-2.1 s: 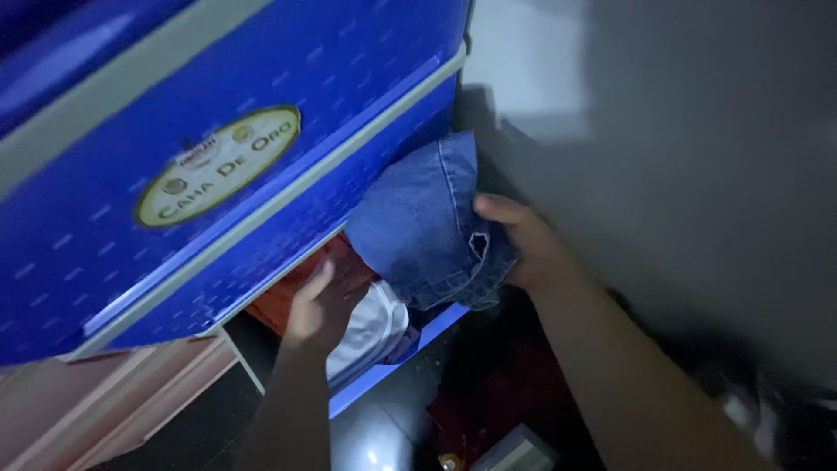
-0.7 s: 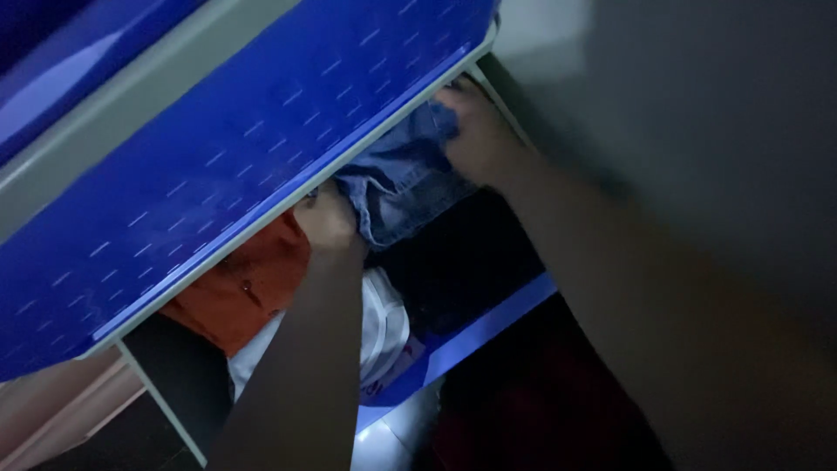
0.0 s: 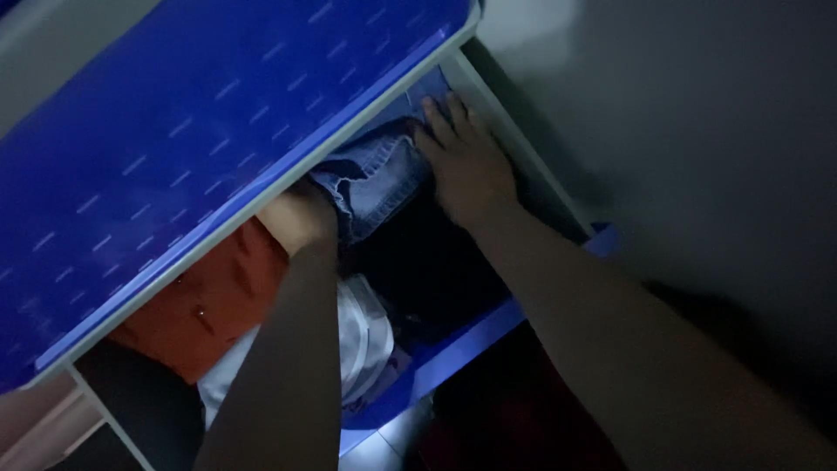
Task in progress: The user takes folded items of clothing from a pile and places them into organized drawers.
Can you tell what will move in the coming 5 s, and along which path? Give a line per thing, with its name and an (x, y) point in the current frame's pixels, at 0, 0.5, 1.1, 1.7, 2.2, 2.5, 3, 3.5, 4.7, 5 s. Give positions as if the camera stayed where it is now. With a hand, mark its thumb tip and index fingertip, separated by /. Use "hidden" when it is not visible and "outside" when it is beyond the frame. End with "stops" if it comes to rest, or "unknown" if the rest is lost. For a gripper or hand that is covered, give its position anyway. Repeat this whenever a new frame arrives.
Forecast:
folded blue denim shorts: (382, 167) (396, 153) (406, 146) (392, 135) (392, 135) (392, 135) (392, 135) hidden hidden hidden
left hand: (266, 170)/(247, 168) (402, 186)/(340, 137) (406, 210)/(376, 150) (394, 253)/(372, 182) outside outside unknown
right hand: (439, 165)/(417, 124) (409, 182)/(381, 129) (439, 186)/(419, 143) (460, 225)/(457, 160) (201, 395)/(189, 271) outside unknown

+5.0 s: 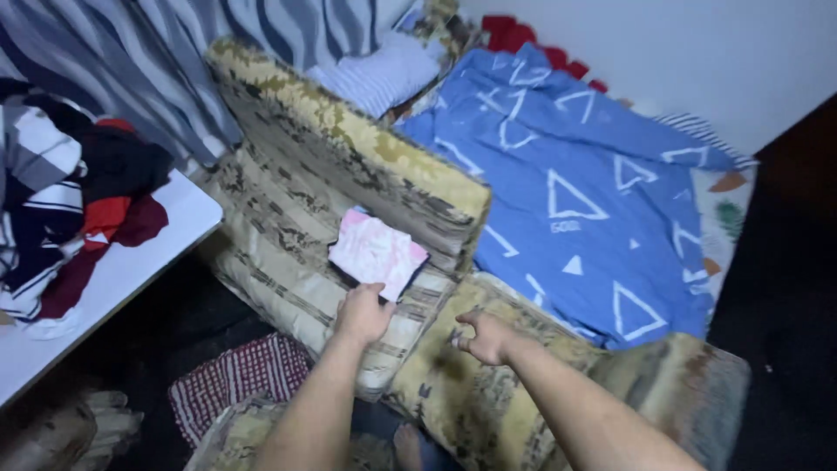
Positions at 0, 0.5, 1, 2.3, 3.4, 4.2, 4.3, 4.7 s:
folded pink and white patterned garment: (378, 254) (378, 254) (382, 258) (416, 252) outside outside hidden hidden
left hand: (392, 306)/(381, 285) (358, 273)/(346, 258) (356, 276)/(331, 260) (362, 240)/(398, 224) (642, 389)/(646, 402) outside outside unknown
right hand: (453, 344)/(458, 317) (391, 300)/(390, 261) (380, 282)/(394, 250) (485, 244)/(465, 252) outside unknown

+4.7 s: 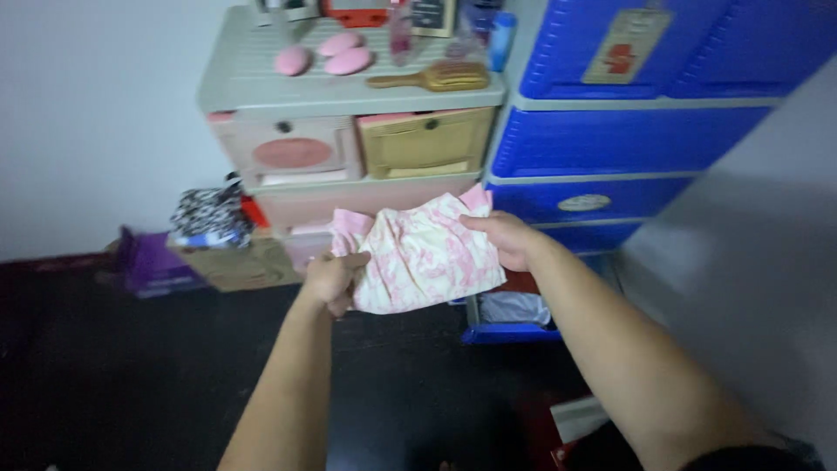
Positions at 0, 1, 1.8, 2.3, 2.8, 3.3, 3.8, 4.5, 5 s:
folded pink and white patterned garment: (421, 255) (552, 241) (523, 286) (529, 283) (525, 285) (528, 278) stops
left hand: (362, 256)/(357, 261) (507, 266)/(505, 247) (490, 320)/(475, 308) (495, 317)/(501, 299) (497, 318)/(493, 300) (509, 275)/(494, 255) (496, 280)/(488, 253) (483, 278)/(484, 258) (434, 281)/(425, 260)
right hand: (460, 220)/(449, 225) (563, 263)/(563, 246) (531, 321)/(530, 295) (533, 317)/(521, 292) (531, 321)/(516, 303) (513, 275)/(518, 257) (526, 266)/(519, 248) (529, 284)/(528, 264) (482, 277)/(482, 257)

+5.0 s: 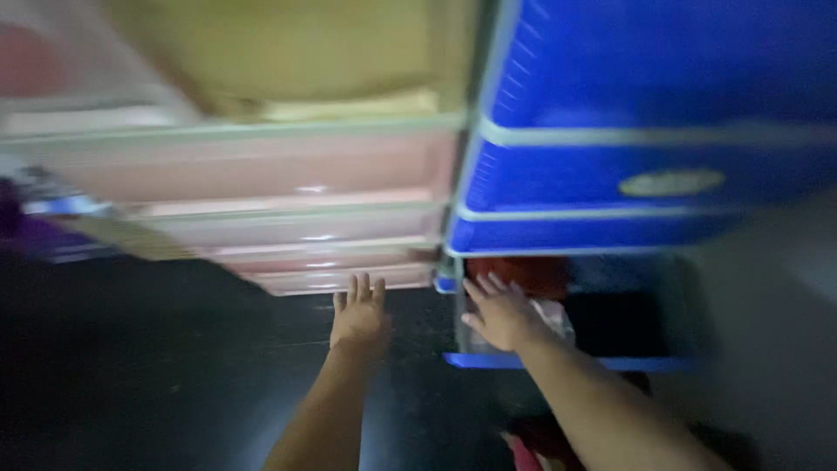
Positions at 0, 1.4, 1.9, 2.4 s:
left hand: (385, 316)/(376, 277) outside unknown
right hand: (462, 315)/(468, 277) outside outside outside

